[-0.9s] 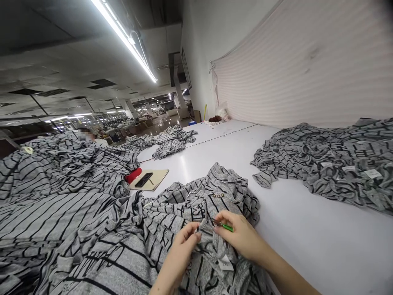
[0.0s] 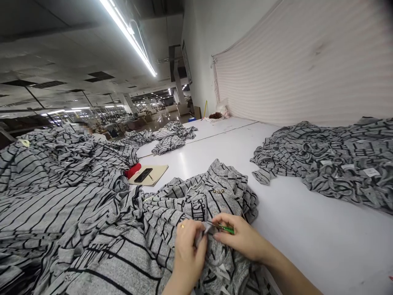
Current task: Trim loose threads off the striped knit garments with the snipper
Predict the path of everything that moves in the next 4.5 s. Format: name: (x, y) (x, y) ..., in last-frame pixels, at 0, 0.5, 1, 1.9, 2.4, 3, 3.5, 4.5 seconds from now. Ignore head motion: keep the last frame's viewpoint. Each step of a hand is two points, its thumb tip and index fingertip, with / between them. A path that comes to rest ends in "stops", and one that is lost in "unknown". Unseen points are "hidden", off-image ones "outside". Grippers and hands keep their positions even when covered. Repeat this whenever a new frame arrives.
green thread snipper: (225, 229) (248, 245) (238, 213) (240, 252) (241, 202) (240, 200) (236, 208) (238, 209)
gray striped knit garment with buttons: (206, 221) (208, 229) (206, 226) (207, 229) (205, 228) (209, 222) stops
left hand: (203, 233)/(204, 237) (200, 247)/(208, 258) (199, 244)/(197, 247) (204, 248)/(205, 256) (230, 280)/(225, 275) (216, 201)/(221, 192) (219, 201)/(218, 204) (220, 204)/(218, 206)
right hand: (217, 233)/(214, 226) (234, 241)/(234, 245) (228, 214)/(231, 224) (232, 248)/(224, 243) (228, 198)/(229, 204) (233, 197)/(229, 193) (230, 207)/(224, 200) (232, 208)/(227, 203)

